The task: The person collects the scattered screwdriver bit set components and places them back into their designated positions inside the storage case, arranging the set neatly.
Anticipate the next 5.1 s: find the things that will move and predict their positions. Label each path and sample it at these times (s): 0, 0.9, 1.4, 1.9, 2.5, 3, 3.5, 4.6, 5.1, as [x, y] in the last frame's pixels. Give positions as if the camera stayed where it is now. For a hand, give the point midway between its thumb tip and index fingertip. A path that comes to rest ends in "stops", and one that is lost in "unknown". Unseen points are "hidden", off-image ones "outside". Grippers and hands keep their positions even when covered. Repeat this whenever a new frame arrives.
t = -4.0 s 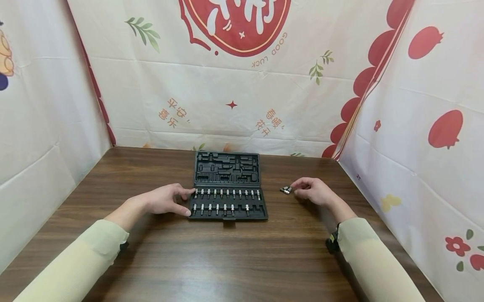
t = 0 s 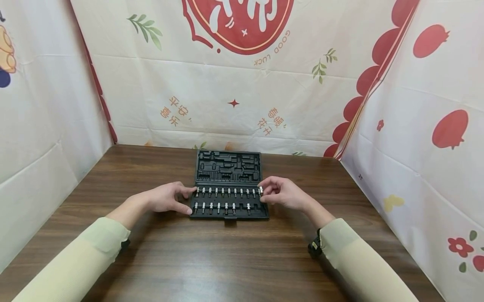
silver socket screwdriver bit: [261, 190] [242, 203] [241, 206] stops
right hand: [268, 194] [249, 206] [249, 207] [249, 205] stops

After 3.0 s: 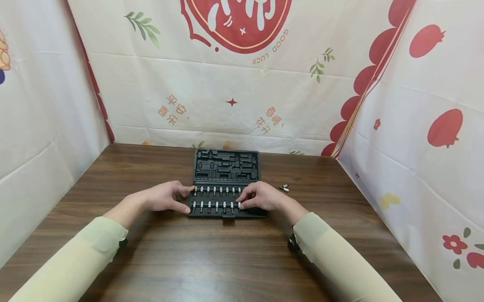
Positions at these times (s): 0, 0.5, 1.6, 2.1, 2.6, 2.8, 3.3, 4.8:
right hand: [247, 206] [247, 205] [245, 202] [245, 202] [245, 203] [245, 202] [245, 202] [295, 188]

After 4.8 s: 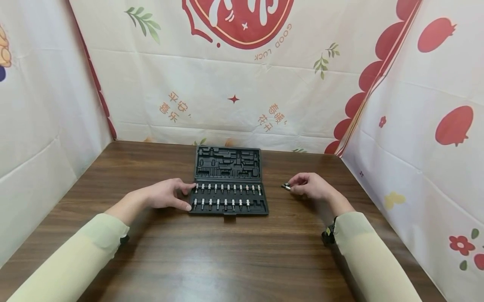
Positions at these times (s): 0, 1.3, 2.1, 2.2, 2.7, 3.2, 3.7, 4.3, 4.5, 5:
silver socket screwdriver bit: [287, 187] [288, 194] [286, 196] [287, 196] [283, 192] [271, 192] [263, 195] [257, 201] stops
right hand: [298, 187] [294, 194] [293, 196] [293, 196] [290, 191] [278, 190] [270, 195] [265, 201] stops

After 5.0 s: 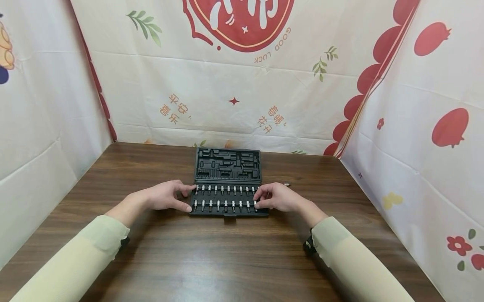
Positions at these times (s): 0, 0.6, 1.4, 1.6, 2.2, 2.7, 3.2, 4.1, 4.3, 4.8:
right hand: [263, 204] [262, 201] [261, 202] [261, 202] [261, 201] [261, 201] [261, 199] [297, 182] [297, 184] [293, 186]

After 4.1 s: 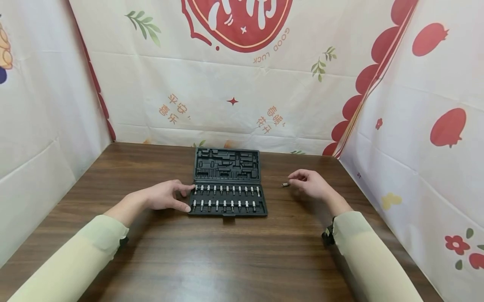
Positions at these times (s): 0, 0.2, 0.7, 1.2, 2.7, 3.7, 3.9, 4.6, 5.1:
silver socket screwdriver bit: [286, 185] [286, 185] [286, 185] [285, 187] [274, 188] [265, 199] [264, 199] [261, 204] [261, 205]
right hand: [296, 182] [296, 184] [292, 185] [292, 187] [281, 188] [272, 200] [272, 200] [269, 203] [268, 200]

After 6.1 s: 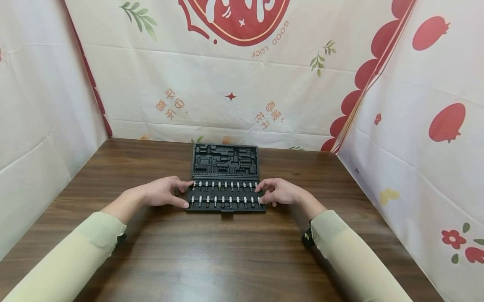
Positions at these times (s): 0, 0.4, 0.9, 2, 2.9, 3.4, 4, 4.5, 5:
right hand: [265, 197] [265, 196] [265, 196] [265, 196] [270, 169] [273, 143] [276, 140] [280, 140] [281, 140]

